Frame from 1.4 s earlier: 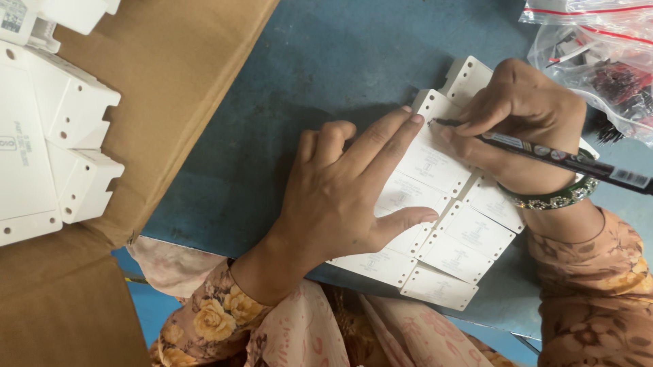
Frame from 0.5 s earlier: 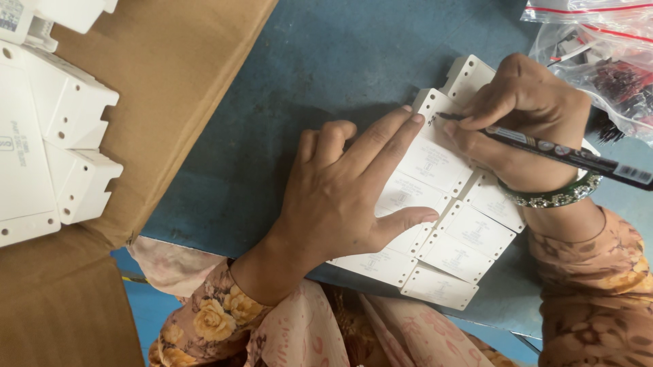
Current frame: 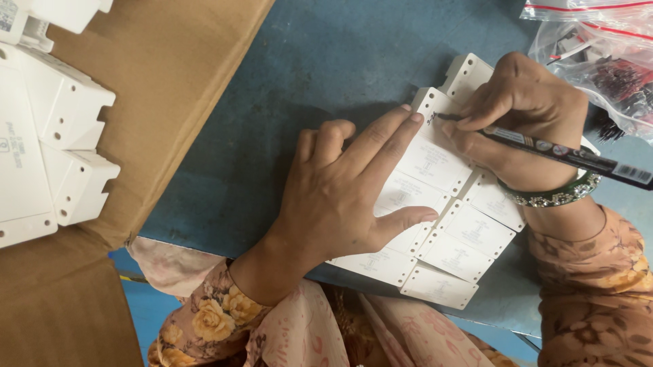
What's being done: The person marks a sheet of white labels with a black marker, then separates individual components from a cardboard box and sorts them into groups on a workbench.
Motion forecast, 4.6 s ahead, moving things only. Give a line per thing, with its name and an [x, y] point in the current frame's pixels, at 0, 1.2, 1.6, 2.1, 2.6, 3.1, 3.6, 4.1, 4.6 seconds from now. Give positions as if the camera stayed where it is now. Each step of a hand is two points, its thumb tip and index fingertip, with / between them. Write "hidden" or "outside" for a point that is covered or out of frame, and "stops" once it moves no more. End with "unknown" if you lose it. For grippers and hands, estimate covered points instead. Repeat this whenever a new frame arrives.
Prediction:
black marker pen: [548, 150] [603, 210] [593, 207] [595, 211] [588, 214] [587, 214] stops
left hand: [431, 221]/[406, 122] [478, 258]/[461, 171] [473, 260]/[457, 171] [472, 266]/[455, 175] [473, 273]/[455, 180] [472, 271]/[454, 181] [470, 273]/[453, 185] [467, 277]/[448, 188] [467, 278]/[450, 191]
right hand: [453, 128]/[473, 128] [486, 178]/[517, 183] [485, 178]/[513, 182] [485, 181]/[516, 184] [483, 183]/[511, 186] [483, 183]/[511, 186] [481, 186]/[510, 189] [486, 194]/[511, 197] [486, 189]/[512, 195]

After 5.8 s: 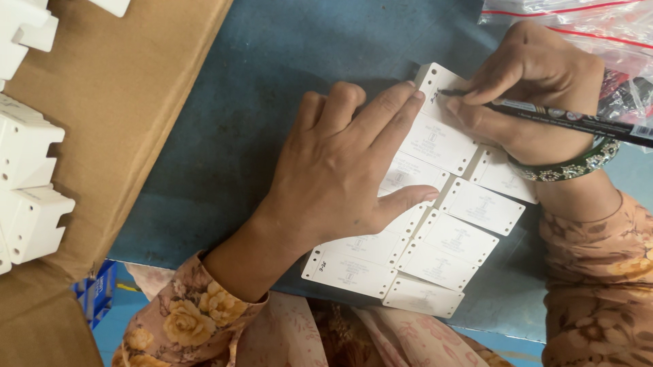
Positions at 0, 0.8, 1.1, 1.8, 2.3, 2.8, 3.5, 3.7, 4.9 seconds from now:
black marker pen: [550, 113] outside outside outside [526, 169] [499, 197] [552, 289] [492, 318] [454, 331]
white plastic housing: [423, 296] [423, 296] [423, 296] [416, 274] [415, 276] [376, 267] [392, 272] stops
white plastic housing: [439, 264] [439, 264] [439, 264] [439, 264] [426, 242] [392, 235] [409, 247] stops
white plastic housing: [458, 236] [458, 236] [458, 236] [458, 236] [444, 225] [419, 230] [431, 245] stops
white plastic housing: [482, 206] [482, 206] [482, 206] [482, 206] [464, 200] [446, 205] [456, 220] stops
white plastic housing: [507, 175] [507, 175] [507, 175] [507, 175] [486, 167] [471, 178] [492, 198] stops
white plastic housing: hidden [523, 140] [523, 140] [523, 140] [511, 138] [497, 151] [516, 177] stops
left hand: [433, 199]/[406, 98] [424, 193]/[404, 119] outside/[536, 239] [430, 314]/[447, 292] [390, 282]/[418, 278] [349, 273]/[382, 276] [371, 280]/[368, 261] [373, 283]/[361, 263] [361, 282]/[364, 278]
right hand: [448, 100]/[476, 101] [567, 50]/[581, 59] outside [614, 321]/[650, 246] [489, 138]/[520, 125] [474, 165]/[487, 146] [494, 241]/[516, 252] [406, 287]/[424, 299] [385, 287]/[408, 291]

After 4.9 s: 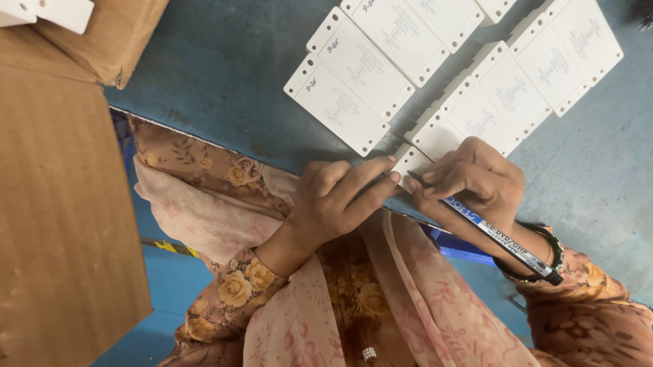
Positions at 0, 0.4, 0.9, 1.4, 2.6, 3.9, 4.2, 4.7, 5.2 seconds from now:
black marker pen: [486, 227] [487, 228] [489, 232] [488, 231] [487, 229] [493, 226] [528, 208] [507, 204] [505, 206]
left hand: [389, 181]/[394, 174] [390, 183]/[394, 176] [386, 182]/[393, 176] [389, 185]/[392, 177] [391, 187]/[393, 178] [392, 186]/[391, 180] [414, 204]/[400, 158] [428, 208]/[409, 141] [427, 204]/[408, 142]
right hand: [412, 190]/[438, 192] [411, 191]/[435, 193] [412, 194]/[435, 197] [413, 192]/[436, 197] [414, 188]/[439, 194] [418, 183]/[442, 193] [454, 172]/[478, 177] [436, 169]/[460, 169] [435, 168]/[458, 171]

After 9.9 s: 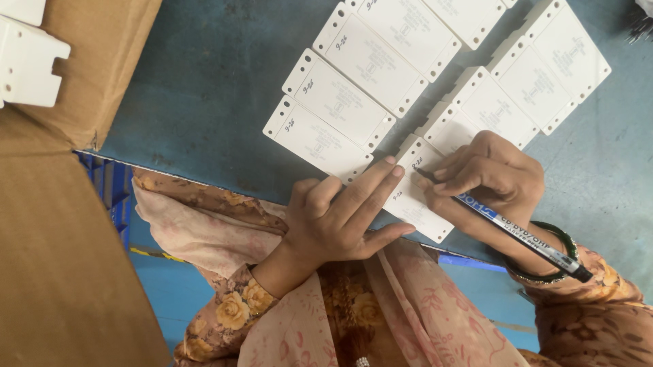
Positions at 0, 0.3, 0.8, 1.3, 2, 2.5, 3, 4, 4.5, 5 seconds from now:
black marker pen: [503, 223] [528, 211] [549, 187] [525, 196] [527, 195] stops
left hand: [419, 228]/[394, 164] [420, 229]/[394, 164] [443, 224]/[418, 139] [442, 216]/[413, 135] stops
right hand: [428, 189]/[450, 191] [448, 181]/[468, 186] [463, 150]/[484, 154] [446, 166]/[467, 163] [448, 167]/[469, 165] [453, 164]/[472, 163] [450, 166]/[470, 164] [453, 166]/[469, 165] [448, 165]/[467, 164] [450, 164]/[472, 163]

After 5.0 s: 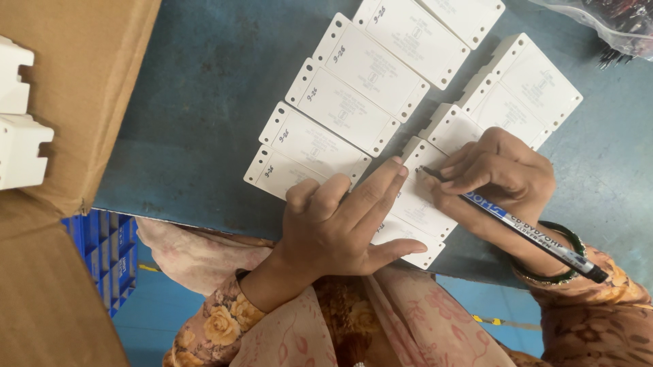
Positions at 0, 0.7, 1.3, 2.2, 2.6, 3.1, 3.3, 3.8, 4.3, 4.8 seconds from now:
black marker pen: [513, 223] [516, 224] [528, 218] [536, 199] [540, 198] [538, 200] [543, 202] [542, 199] [545, 198] [544, 193]
left hand: [428, 248]/[396, 168] [428, 246]/[396, 168] [428, 245]/[396, 165] [454, 224]/[417, 139] stops
right hand: [435, 190]/[456, 190] [437, 189]/[458, 191] [447, 183]/[470, 187] [457, 166]/[482, 166] [456, 167]/[479, 166] [454, 167]/[476, 165] [456, 170]/[476, 169] [458, 163]/[480, 164] [459, 159]/[483, 164] [461, 151]/[488, 158]

